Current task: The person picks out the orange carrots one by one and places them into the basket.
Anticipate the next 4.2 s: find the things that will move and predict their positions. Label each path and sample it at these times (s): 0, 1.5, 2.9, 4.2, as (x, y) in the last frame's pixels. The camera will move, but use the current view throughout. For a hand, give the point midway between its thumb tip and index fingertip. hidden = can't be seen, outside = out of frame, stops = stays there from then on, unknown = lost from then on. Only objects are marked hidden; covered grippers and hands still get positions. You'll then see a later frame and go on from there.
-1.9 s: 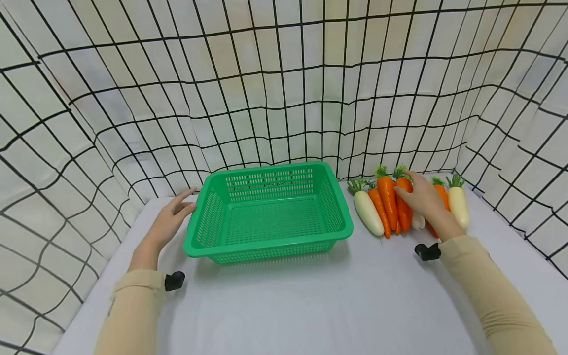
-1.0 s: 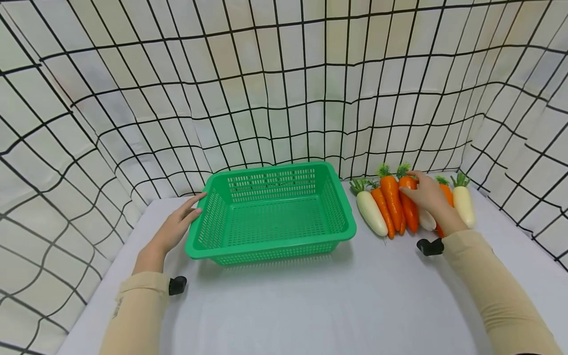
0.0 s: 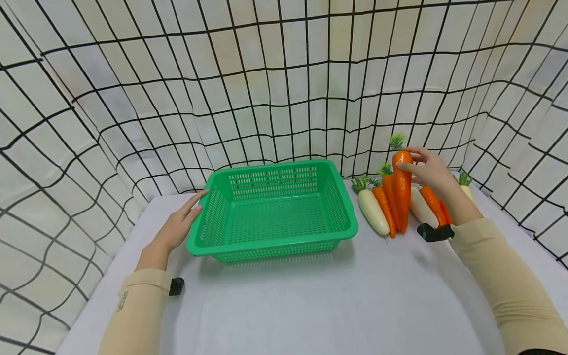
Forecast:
orange carrot with green top: (403, 183) (320, 163) (260, 193) (246, 217)
right hand: (387, 155) (308, 144) (246, 175) (232, 201)

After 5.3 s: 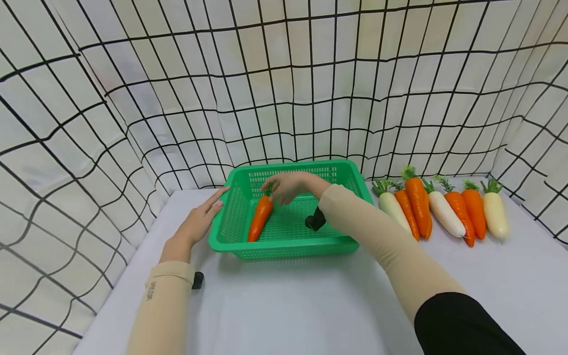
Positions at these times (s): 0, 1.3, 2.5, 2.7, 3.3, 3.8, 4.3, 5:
orange carrot with green top: (419, 204) (419, 204) (420, 204) (420, 203) (423, 191) (407, 177) (373, 168) (331, 172)
right hand: (255, 196) (356, 169) (399, 184) (399, 184) (399, 168) (384, 154) (354, 144) (313, 151)

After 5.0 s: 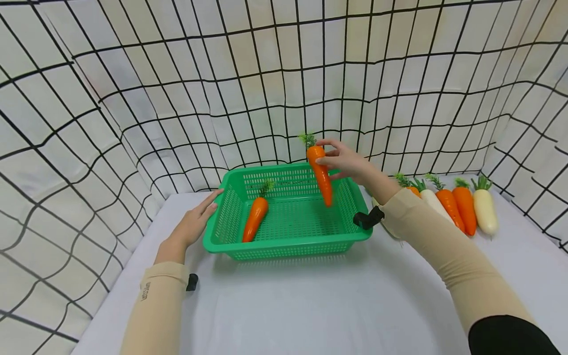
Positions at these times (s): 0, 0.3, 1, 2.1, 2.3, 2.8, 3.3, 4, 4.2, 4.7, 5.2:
orange carrot with green top: (320, 173) (310, 177) (283, 199) (273, 217) stops
right hand: (305, 152) (293, 157) (266, 179) (262, 201) (260, 205) (264, 204) (282, 190) (329, 174) (350, 176) (381, 181) (380, 191)

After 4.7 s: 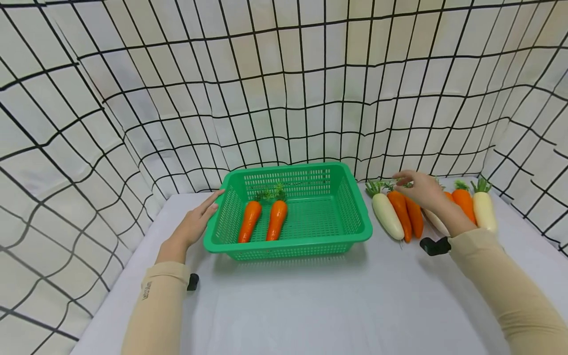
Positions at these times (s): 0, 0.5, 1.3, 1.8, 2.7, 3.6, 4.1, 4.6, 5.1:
orange carrot with green top: (401, 213) (401, 213) (400, 213) (401, 212) (407, 206) (387, 178) (355, 173) (326, 177) (308, 189)
right hand: (381, 182) (380, 193) (378, 192) (377, 191) (387, 182) (374, 152) (342, 147) (313, 154) (292, 168)

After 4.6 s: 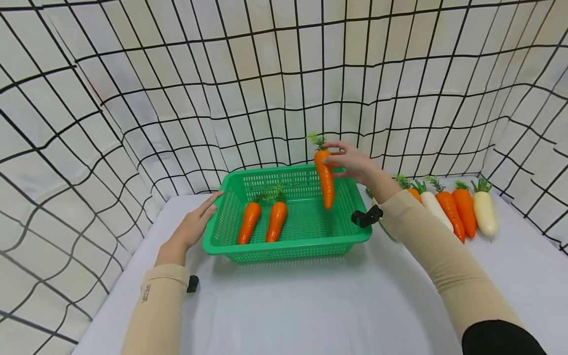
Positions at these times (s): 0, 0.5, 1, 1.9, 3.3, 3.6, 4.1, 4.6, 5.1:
orange carrot with green top: (325, 177) (307, 190) (304, 203) (300, 219) (319, 218) stops
orange carrot with green top: (414, 196) (414, 196) (414, 196) (414, 196) (414, 196) (414, 196) (414, 196) (409, 212) (401, 212)
right hand: (311, 154) (291, 168) (285, 182) (287, 197) (327, 179) (359, 177) (393, 185) (396, 192) (387, 197)

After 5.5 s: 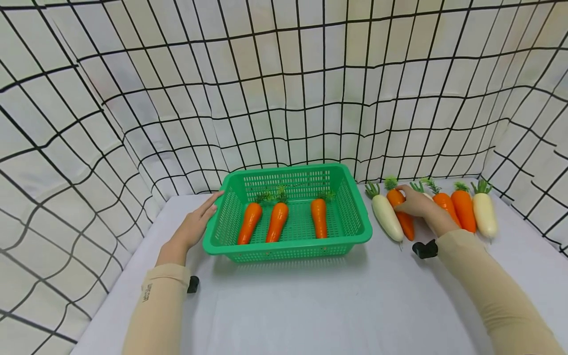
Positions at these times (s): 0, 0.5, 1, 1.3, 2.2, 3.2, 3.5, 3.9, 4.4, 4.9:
orange carrot with green top: (401, 212) (405, 207) (404, 196) (396, 189) (338, 176) (305, 187) (301, 195) (302, 202) (301, 207) (303, 217)
right hand: (384, 198) (388, 192) (388, 179) (380, 171) (322, 159) (287, 170) (285, 180) (285, 186) (285, 191) (289, 202)

